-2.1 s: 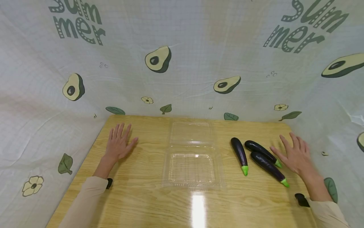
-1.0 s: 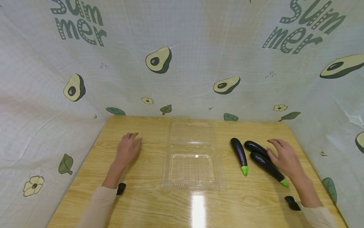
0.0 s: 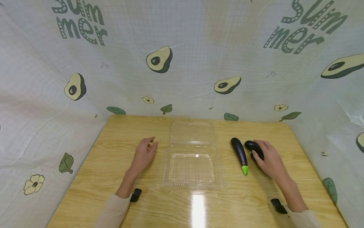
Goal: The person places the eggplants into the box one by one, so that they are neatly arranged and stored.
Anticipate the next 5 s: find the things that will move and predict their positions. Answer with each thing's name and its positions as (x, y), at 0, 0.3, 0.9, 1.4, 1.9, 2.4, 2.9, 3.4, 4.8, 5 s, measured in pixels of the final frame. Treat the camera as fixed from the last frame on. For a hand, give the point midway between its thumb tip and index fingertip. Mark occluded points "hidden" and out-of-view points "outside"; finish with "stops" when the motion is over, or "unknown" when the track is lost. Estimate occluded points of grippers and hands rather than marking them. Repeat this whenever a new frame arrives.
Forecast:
dark purple eggplant with green stem: (239, 154) (239, 154) (239, 154) (239, 152) (237, 152) (232, 147) (223, 145) (210, 149) (190, 173) (190, 175)
left hand: (157, 142) (160, 144) (165, 148) (167, 151) stops
right hand: (257, 148) (251, 150) (245, 153) (244, 155) (243, 156) (239, 152) (230, 151) (217, 154) (196, 177) (196, 179)

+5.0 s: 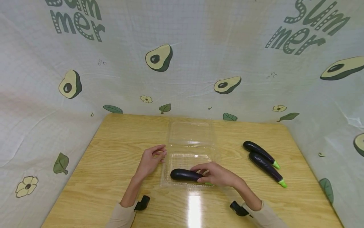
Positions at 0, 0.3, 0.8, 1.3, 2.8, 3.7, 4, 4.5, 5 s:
right hand: (195, 180) (195, 182) (198, 178) (208, 169) (252, 158) (267, 164) (266, 166) (263, 166) (260, 161)

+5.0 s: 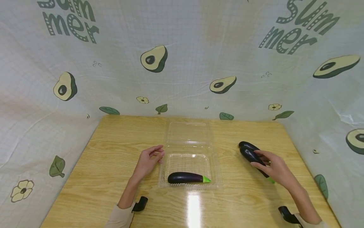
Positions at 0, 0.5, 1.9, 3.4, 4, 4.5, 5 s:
dark purple eggplant with green stem: (256, 161) (248, 154) (211, 147) (187, 165) (186, 165) (189, 165) (189, 165)
right hand: (256, 159) (249, 153) (211, 147) (186, 166) (186, 167) (194, 164) (205, 158)

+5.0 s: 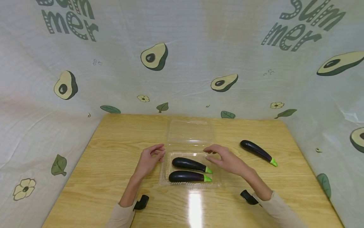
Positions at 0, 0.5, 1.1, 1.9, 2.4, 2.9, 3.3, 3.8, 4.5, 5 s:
dark purple eggplant with green stem: (258, 151) (258, 151) (258, 151) (258, 151) (255, 149) (255, 149) (253, 150) (251, 149) (245, 147) (235, 145)
right hand: (206, 157) (221, 153) (238, 150) (250, 150) (254, 150) (255, 150) (255, 149) (252, 147) (245, 144) (234, 142)

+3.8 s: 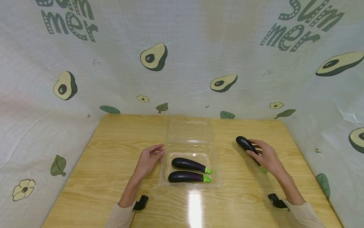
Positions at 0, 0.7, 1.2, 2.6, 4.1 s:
dark purple eggplant with green stem: (250, 149) (244, 147) (234, 145) (200, 148) (188, 156)
right hand: (251, 147) (244, 144) (234, 142) (196, 148) (187, 156)

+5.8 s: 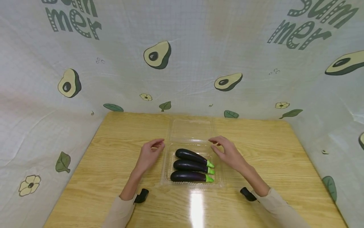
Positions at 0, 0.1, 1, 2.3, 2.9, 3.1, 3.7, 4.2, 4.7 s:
clear plastic box with hinged lid: (192, 150) (192, 150) (192, 150) (192, 148) (192, 145) (192, 144) (193, 146) (193, 151) (193, 158)
left hand: (165, 144) (164, 142) (166, 131) (168, 130) (169, 129) (168, 129) (168, 131) (167, 135) (164, 138)
right hand: (212, 146) (213, 144) (218, 131) (219, 130) (221, 130) (221, 131) (223, 134) (223, 140) (225, 147)

